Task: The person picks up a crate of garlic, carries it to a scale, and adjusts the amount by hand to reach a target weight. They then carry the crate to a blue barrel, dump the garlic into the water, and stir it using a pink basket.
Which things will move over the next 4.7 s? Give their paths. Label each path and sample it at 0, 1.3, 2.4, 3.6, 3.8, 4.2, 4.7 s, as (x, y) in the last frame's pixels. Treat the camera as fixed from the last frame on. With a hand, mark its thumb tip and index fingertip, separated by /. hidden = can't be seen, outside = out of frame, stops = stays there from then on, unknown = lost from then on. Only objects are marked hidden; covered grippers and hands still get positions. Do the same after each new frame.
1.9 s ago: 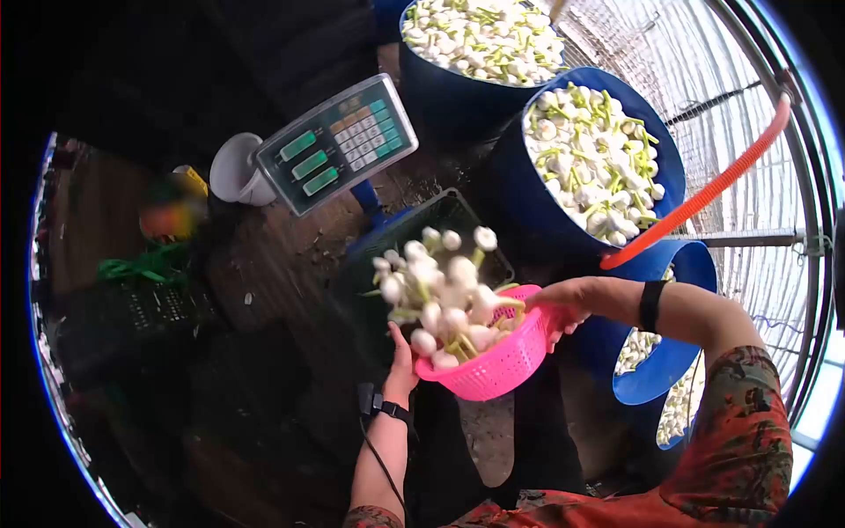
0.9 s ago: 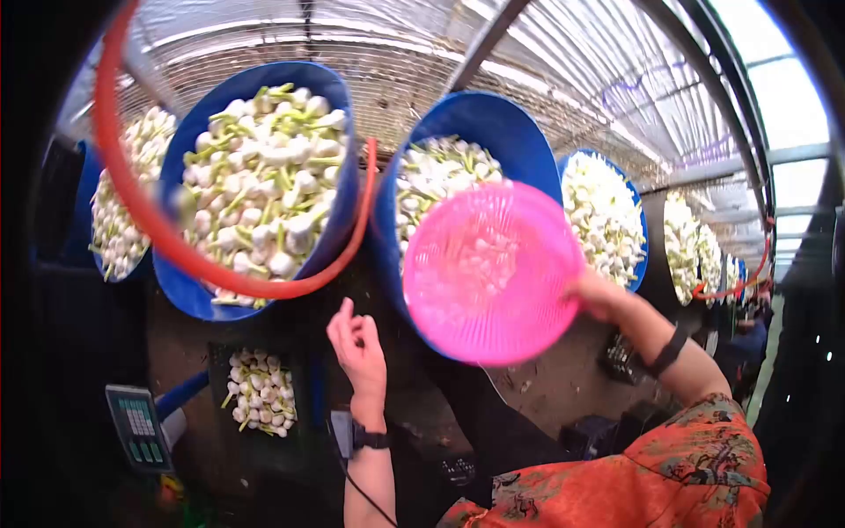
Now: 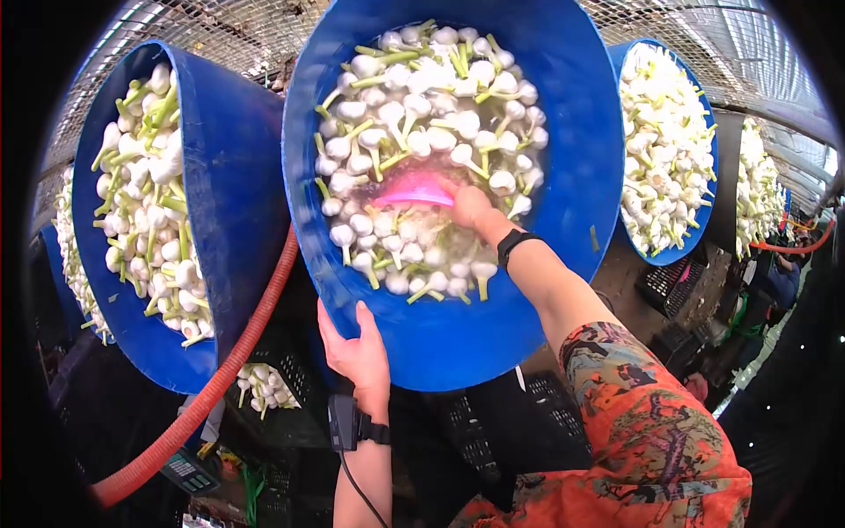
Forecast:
pink plastic basket: (416, 201) (412, 240) (412, 240) (412, 240) (412, 240) (412, 240) (409, 207)
small garlic bulb: hidden (470, 348) (486, 364) (473, 368) (476, 369) hidden hidden
left hand: (358, 308)/(322, 299) (456, 371)/(448, 356) (469, 388)/(465, 380) (457, 378)/(452, 373) (443, 371)/(440, 368) (284, 365)/(279, 355) (412, 273)/(392, 272)
right hand: (445, 207)/(436, 175) (484, 362)/(492, 348) (508, 374)/(512, 365) (503, 376)/(499, 374) (505, 377)/(505, 374) (477, 295)/(480, 276) (437, 207)/(446, 181)

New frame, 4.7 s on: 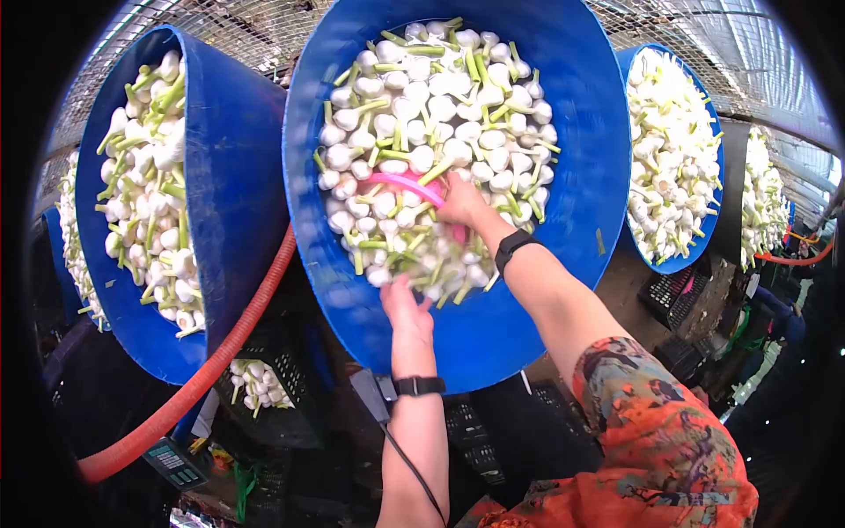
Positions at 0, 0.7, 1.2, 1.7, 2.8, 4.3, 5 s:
pink plastic basket: (412, 205) (419, 198) (410, 188) (394, 198) (253, 515) (363, 421) (500, 246)
batch of garlic bulbs: hidden hidden (399, 208) (396, 207) (308, 427) (245, 400) (257, 381)
left hand: (412, 271)/(392, 271) (405, 230)/(382, 230) (351, 305)/(326, 292) (336, 310)/(317, 291) (253, 480)/(255, 455) (255, 373)/(238, 370) (280, 391)/(266, 387)
right hand: (440, 207)/(450, 182) (450, 211)/(447, 184) (444, 199)/(442, 190) (467, 202)/(445, 177) (272, 520)/(268, 490) (475, 489)/(480, 457) (535, 243)/(533, 202)

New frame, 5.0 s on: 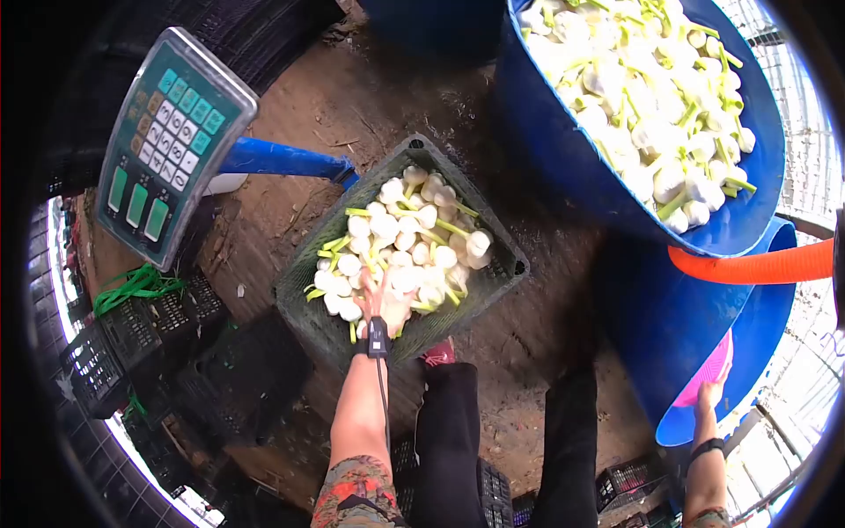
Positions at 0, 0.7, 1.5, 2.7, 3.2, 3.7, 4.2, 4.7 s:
pink plastic basket: (708, 370) (726, 362) hidden (751, 72) hidden outside (588, 50) (603, 58)
batch of large garlic bulbs: hidden hidden hidden hidden hidden hidden (569, 129) (587, 130)
left hand: (415, 293)/(394, 268) (420, 486)/(376, 481) (347, 482)/(299, 473) (506, 147)/(441, 72) (635, 5)/(590, 28) (532, 98)/(526, 138) (556, 42)/(551, 66) (529, 33)/(526, 53)
right hand: (706, 382)/(723, 362) (731, 399)/(729, 384) unknown

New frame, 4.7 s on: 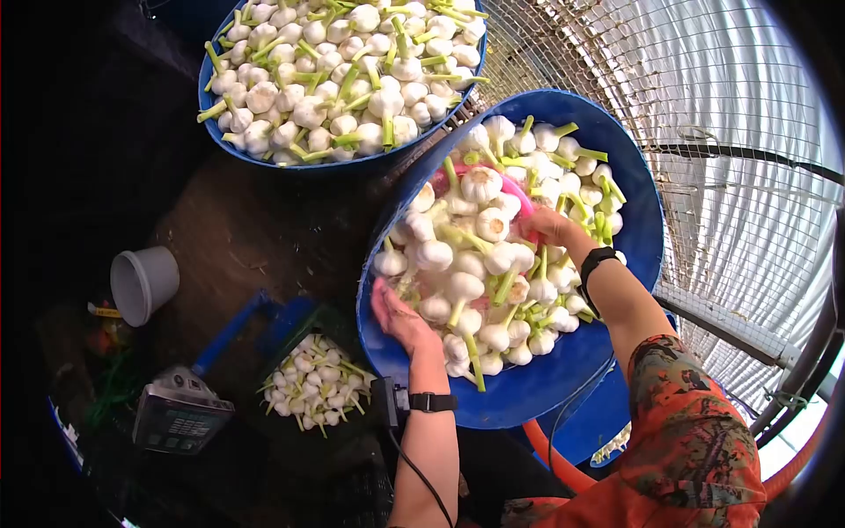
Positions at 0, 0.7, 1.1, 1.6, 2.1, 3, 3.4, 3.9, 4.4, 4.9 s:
pink plastic basket: (469, 231) (527, 267) (507, 315) (334, 494) (338, 486) (343, 511) (513, 272) (426, 269) (461, 261) (454, 293)
batch of large garlic bulbs: (465, 244) (527, 254) (541, 248) (399, 390) (325, 388) (315, 381) stops
left hand: (385, 284)/(387, 277) (449, 298)/(455, 287) (467, 415)/(426, 389) outside/(321, 510) (305, 495)/(306, 493) outside/(297, 526) (379, 470)/(369, 450) (408, 442)/(393, 427) (398, 448)/(385, 434) (388, 459)/(379, 447)
right hand: (521, 231)/(514, 221) (591, 261)/(579, 245) (601, 272)/(590, 265) (367, 452)/(346, 423) (344, 430)/(351, 441) (419, 480)/(414, 451) (570, 273)/(554, 250) (469, 298)/(491, 242) (517, 261)/(514, 250) (420, 338)/(422, 296)

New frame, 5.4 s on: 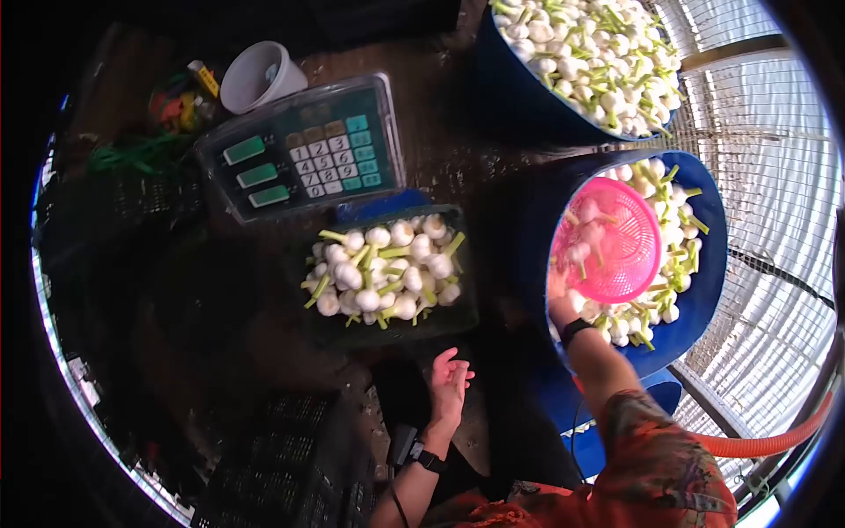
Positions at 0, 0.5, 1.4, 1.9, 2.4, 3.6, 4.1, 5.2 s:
large garlic bulb: hidden hidden (422, 356) (413, 349) (389, 323) hidden hidden hidden
left hand: (465, 365)/(456, 351) (443, 373)/(438, 361) (357, 408)/(353, 397) (361, 404)/(358, 393) (358, 401)/(353, 391) (307, 408)/(303, 398) (313, 412)/(307, 401) (278, 361)/(274, 347)
right hand: (533, 272)/(534, 256) (539, 287)/(546, 273) (411, 306)/(431, 286) (415, 301)/(434, 286) (397, 288)/(423, 267) (511, 364)/(512, 355) (575, 252)/(577, 243) (421, 364)/(434, 354)

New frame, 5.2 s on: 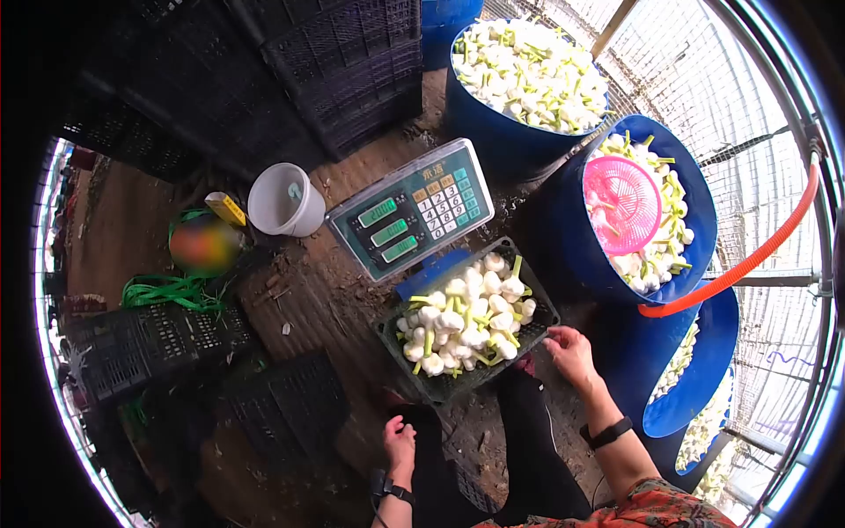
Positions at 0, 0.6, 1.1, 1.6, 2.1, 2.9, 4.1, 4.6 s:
garlic bulb with green stalk: hidden hidden hidden hidden (462, 325) (511, 367) (516, 359) (556, 320)
left hand: (409, 426)/(400, 417) (414, 415)/(405, 406) (424, 407)/(415, 399) (417, 412)/(409, 404) (420, 383)/(409, 370) (434, 354)/(437, 359) (441, 405)/(418, 395) (433, 402)/(411, 397)
right hand: (547, 343)/(552, 333) (565, 327)/(566, 320) (568, 330)/(569, 324) (480, 330)/(489, 307) (455, 334)/(461, 315) (512, 341)/(507, 345) (519, 335)/(511, 340) (573, 290)/(559, 305)

